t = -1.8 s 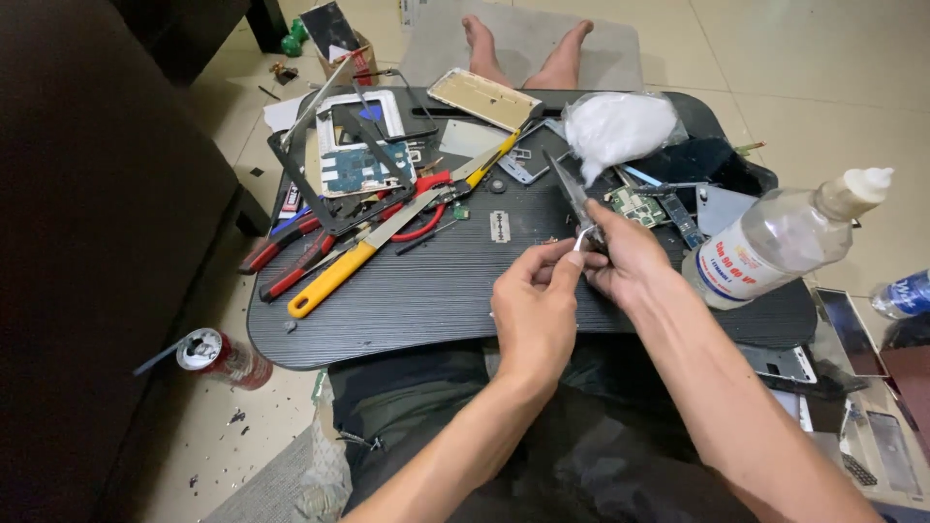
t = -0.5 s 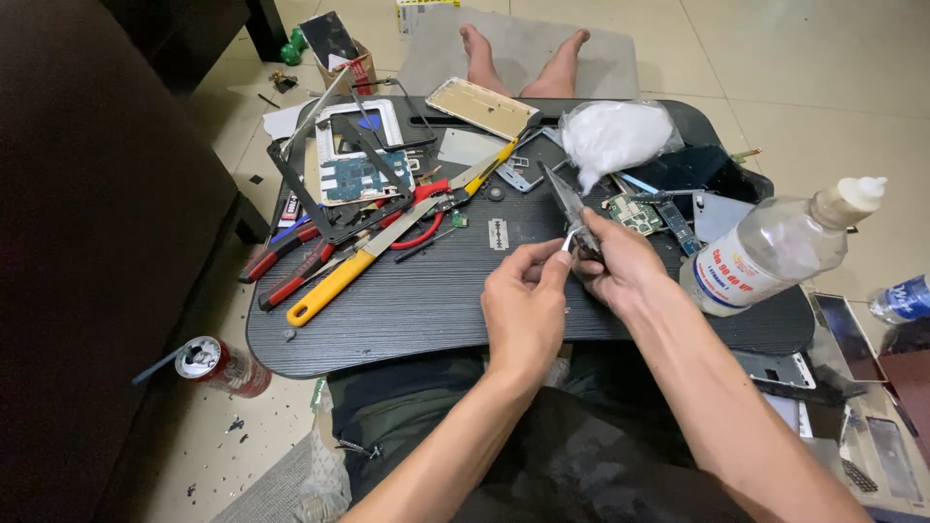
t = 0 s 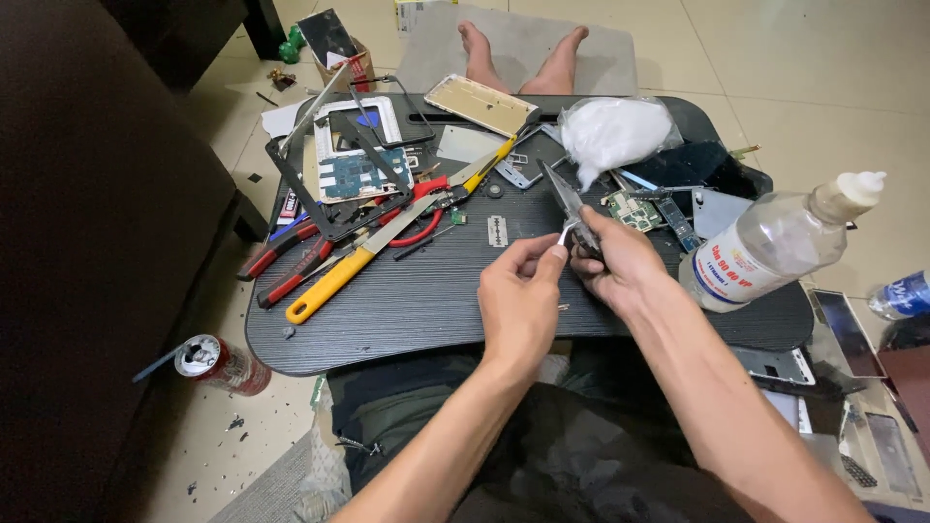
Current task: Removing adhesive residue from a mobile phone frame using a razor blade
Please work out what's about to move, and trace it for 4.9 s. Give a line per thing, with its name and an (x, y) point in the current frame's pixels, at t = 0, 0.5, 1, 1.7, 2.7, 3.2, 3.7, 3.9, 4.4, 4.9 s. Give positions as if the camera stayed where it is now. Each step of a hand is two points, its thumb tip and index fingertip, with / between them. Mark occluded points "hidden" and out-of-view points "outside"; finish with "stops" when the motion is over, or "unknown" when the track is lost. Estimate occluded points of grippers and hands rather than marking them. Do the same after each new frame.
gray and black phone frame: (571, 208) (572, 210) (575, 204) (573, 221) (567, 213) (565, 229) (568, 224) (568, 224) (573, 222) (563, 221)
thin metal scraping tool: (562, 238) (562, 237) (554, 232) (555, 222) (544, 212) (553, 252) (553, 253) (558, 253) (554, 239) (579, 237)
left hand: (560, 255)/(559, 242) (559, 254)/(558, 240) (550, 255)/(549, 240) (548, 233)/(557, 211) (537, 231)/(539, 214) (546, 261)/(549, 250) (548, 263)/(549, 252) (552, 264)/(551, 250) (544, 253)/(545, 241) (564, 253)/(568, 235)
right hand: (583, 204)/(588, 226) (584, 205)/(588, 227) (582, 200)/(584, 221) (590, 228)/(581, 207) (581, 225)/(575, 253) (564, 265)/(577, 225) (578, 253)/(577, 231) (578, 253)/(578, 232) (591, 237)/(595, 218) (577, 245)/(574, 246)

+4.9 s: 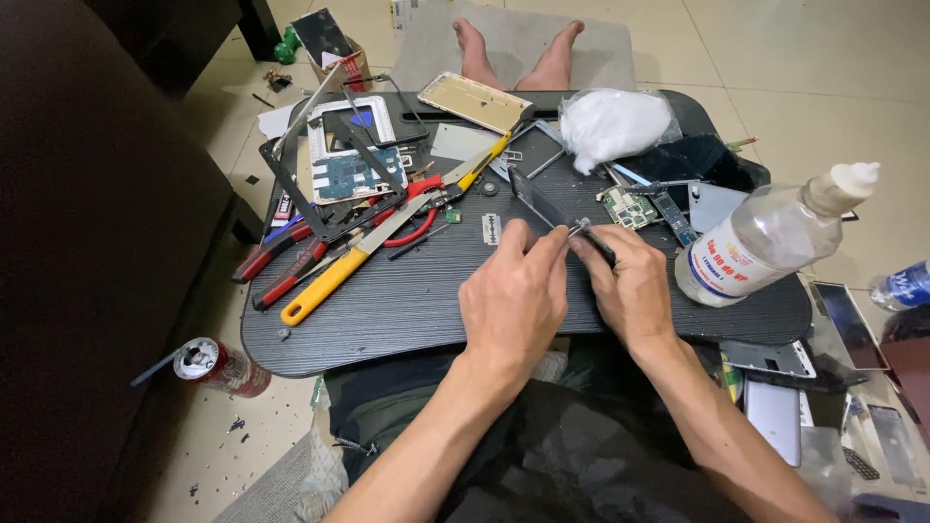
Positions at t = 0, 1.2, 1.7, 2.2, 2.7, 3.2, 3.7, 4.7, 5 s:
thin metal scraping tool: (573, 232) (568, 230) (573, 236) (586, 246) (590, 241) (589, 236) (567, 236) (565, 236) (580, 240)
left hand: (558, 249)/(562, 231) (551, 246)/(557, 233) (558, 253)/(568, 243) (571, 262)/(576, 246) (569, 253)/(579, 242) (567, 252)/(576, 239) (554, 249)/(555, 242) (557, 251)/(557, 235) (567, 255)/(569, 239)
right hand: (572, 241)/(569, 241) (571, 241)/(567, 245) (575, 242)/(570, 242) (578, 238)/(571, 243) (582, 238)/(576, 246) (581, 240)/(576, 247) (581, 235)/(598, 202) (583, 238)/(591, 221) (584, 239)/(577, 229)

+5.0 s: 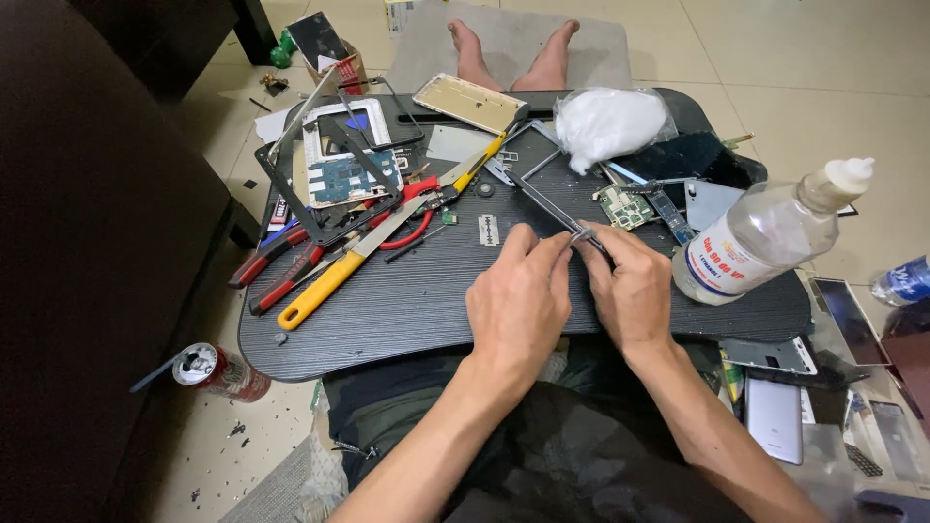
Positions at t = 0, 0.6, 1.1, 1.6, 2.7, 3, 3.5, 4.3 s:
thin metal scraping tool: (575, 240) (589, 244) (595, 244) (595, 241) (568, 251) (561, 242) (582, 249) (582, 246)
left hand: (563, 254)/(565, 239) (571, 258)/(579, 241) (576, 261)/(582, 248) (577, 256)/(587, 242) (554, 260)/(560, 251) (549, 256)/(551, 243) (563, 260)/(570, 247) (563, 259)/(568, 246)

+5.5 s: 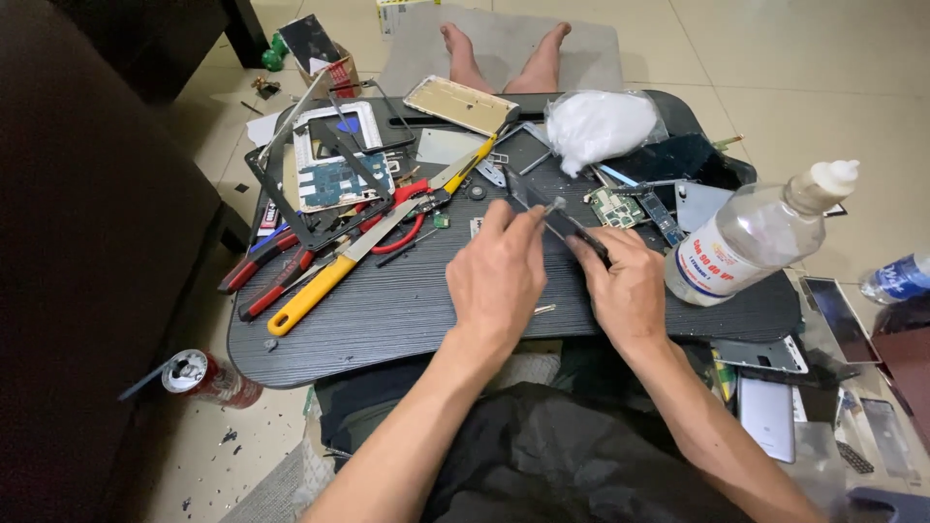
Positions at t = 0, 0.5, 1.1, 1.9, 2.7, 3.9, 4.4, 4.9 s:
gray and black phone frame: (557, 219) (552, 219) (551, 217) (533, 237) (532, 236) (532, 233) (529, 233) (545, 241)
thin metal scraping tool: (548, 212) (547, 218) (556, 225) (485, 222) (494, 222) (512, 233) (484, 230) (468, 226)
left hand: (535, 222)/(538, 214) (532, 233)/(536, 221) (535, 235)/(539, 225) (477, 236)/(479, 227) (477, 242)/(483, 236) (492, 249)/(502, 246) (466, 244)/(472, 242) (455, 237)/(460, 233)
right hand: (575, 238)/(567, 243) (570, 241)/(561, 241) (568, 242)/(562, 234) (529, 272)/(552, 234) (535, 265)/(564, 220) (536, 264)/(563, 218) (534, 264)/(562, 219) (570, 268)/(573, 213)

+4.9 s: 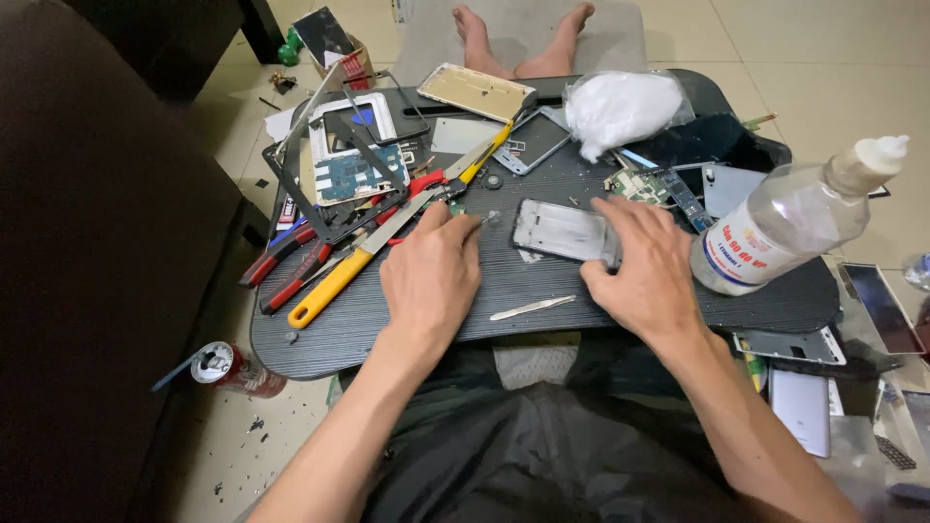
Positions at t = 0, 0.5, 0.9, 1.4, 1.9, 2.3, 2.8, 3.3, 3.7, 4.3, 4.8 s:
thin metal scraping tool: (484, 221) (513, 229) (513, 232) (517, 234) (514, 239) (512, 229) (508, 237) stops
left hand: (471, 232)/(476, 228) (499, 241)/(503, 238) (498, 246)/(503, 240) (501, 246)/(508, 239) (499, 253)/(505, 248) (499, 242)/(502, 238) (496, 252)/(500, 243) stops
right hand: (590, 261)/(593, 204) (536, 251)/(553, 203) (535, 249)/(549, 204) (534, 253)/(547, 209) stops

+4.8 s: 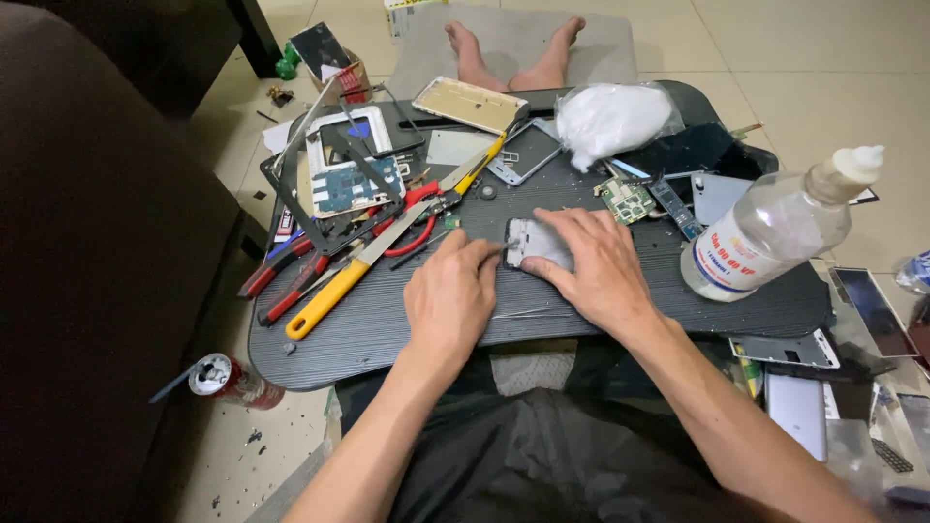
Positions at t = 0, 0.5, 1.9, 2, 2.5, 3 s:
thin metal scraping tool: (506, 247) (506, 240) (504, 246) (506, 249) (504, 235) (499, 228)
right hand: (526, 261)/(538, 215) (527, 262)/(538, 215) (524, 261)/(535, 215) (524, 261)/(535, 216) (525, 264)/(535, 218) (591, 280)/(596, 231)

